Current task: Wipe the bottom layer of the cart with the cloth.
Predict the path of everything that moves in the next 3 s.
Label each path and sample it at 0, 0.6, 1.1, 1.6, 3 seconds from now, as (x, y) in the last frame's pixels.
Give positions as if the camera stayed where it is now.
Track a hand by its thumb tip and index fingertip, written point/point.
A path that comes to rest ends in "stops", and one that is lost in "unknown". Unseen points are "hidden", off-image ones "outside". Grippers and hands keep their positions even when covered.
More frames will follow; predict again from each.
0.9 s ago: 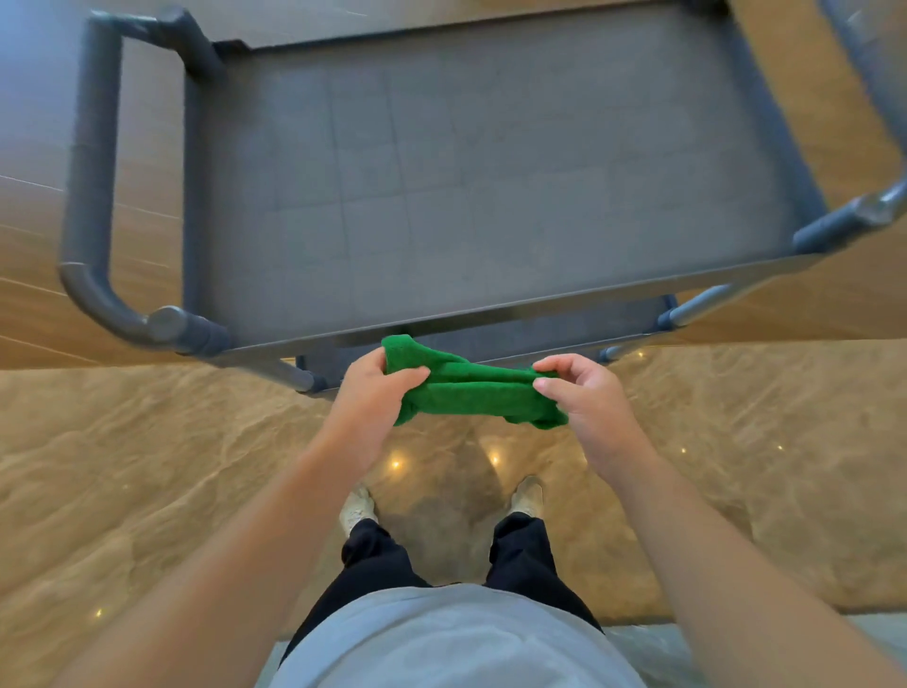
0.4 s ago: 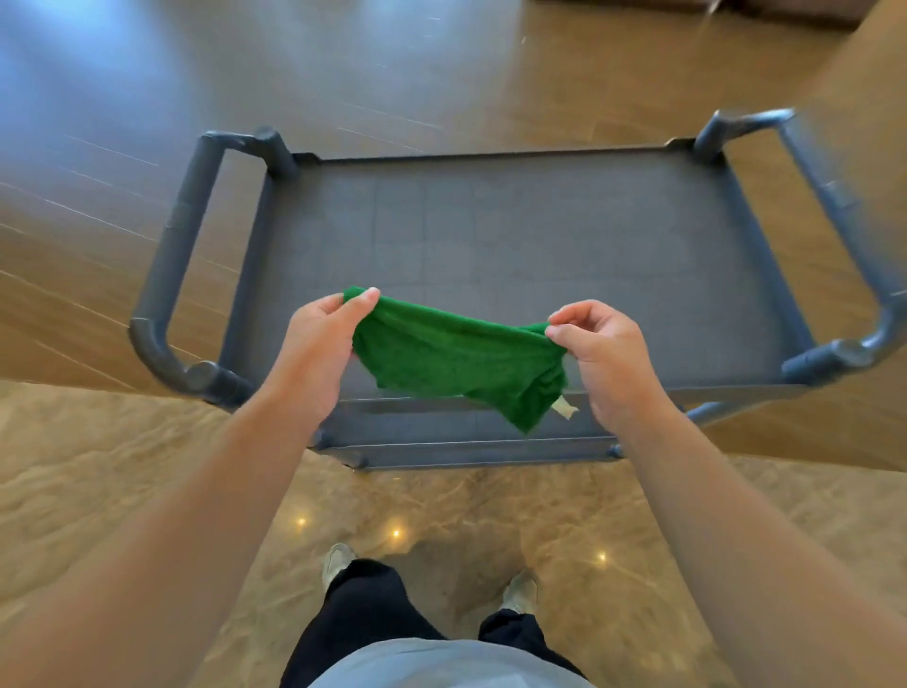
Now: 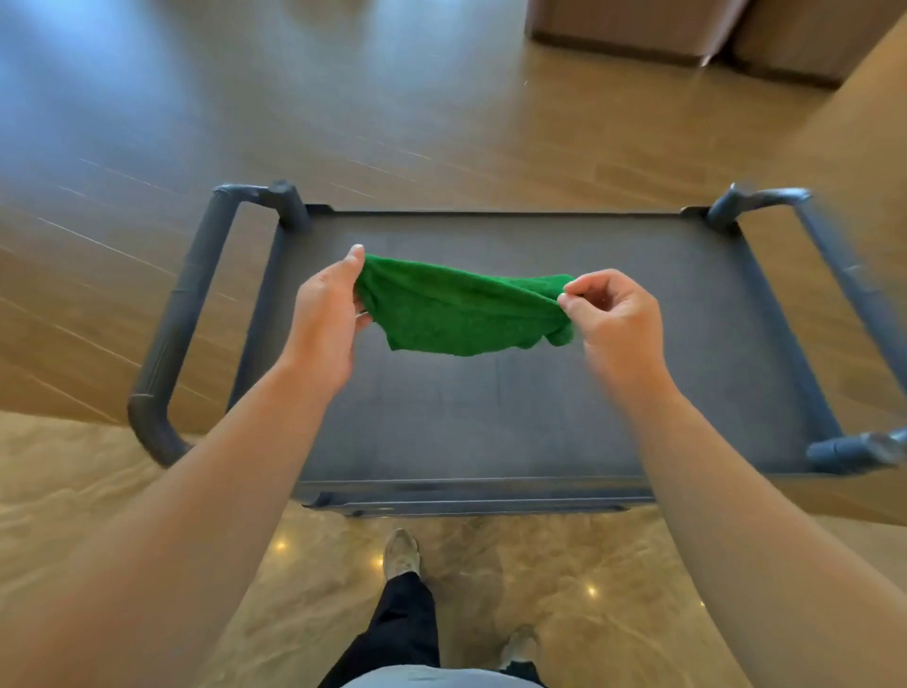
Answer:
green cloth: (461, 309) (449, 373) (453, 356) (448, 265) (450, 380)
left hand: (363, 251)/(378, 268) (379, 383)/(371, 395) (357, 343)/(355, 334) (308, 257)/(309, 242) (425, 405)/(398, 359)
right hand: (563, 298)/(567, 295) (531, 382)/(545, 385) (539, 324)/(547, 324) (574, 282)/(566, 244) (481, 405)/(508, 362)

